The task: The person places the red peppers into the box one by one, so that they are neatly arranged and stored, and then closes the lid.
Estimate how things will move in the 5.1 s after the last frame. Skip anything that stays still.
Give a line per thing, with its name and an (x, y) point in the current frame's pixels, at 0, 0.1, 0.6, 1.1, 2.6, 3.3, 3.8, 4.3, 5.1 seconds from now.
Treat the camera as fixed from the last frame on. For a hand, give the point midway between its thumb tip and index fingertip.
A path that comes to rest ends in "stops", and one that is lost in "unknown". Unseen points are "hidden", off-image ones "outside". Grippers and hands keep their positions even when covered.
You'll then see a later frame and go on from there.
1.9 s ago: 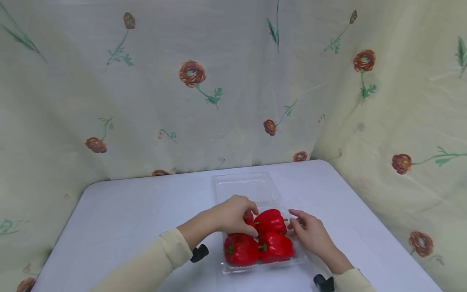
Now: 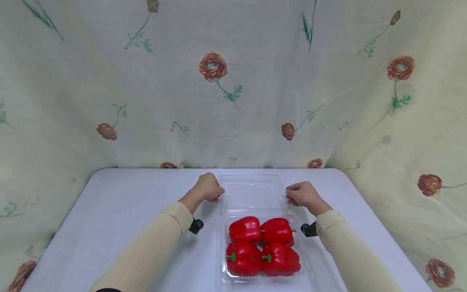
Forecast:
clear plastic clamshell box: (257, 223) (257, 223) (260, 221) (261, 225) (263, 256) (263, 259) (263, 258) (263, 260) (264, 262)
left hand: (227, 190) (229, 189) (232, 183) (233, 187) (228, 237) (228, 235) (226, 242) (226, 261) (227, 270)
right hand: (287, 189) (288, 188) (294, 186) (301, 194) (308, 254) (311, 251) (313, 260) unknown

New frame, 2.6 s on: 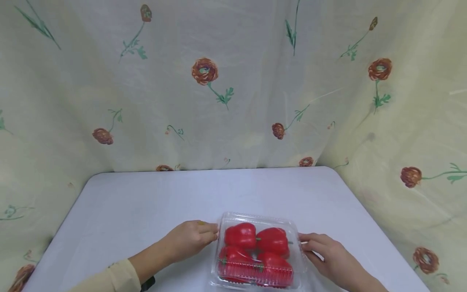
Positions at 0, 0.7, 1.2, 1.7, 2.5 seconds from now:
left hand: (223, 234) (223, 232) (221, 238) (221, 256) (223, 264)

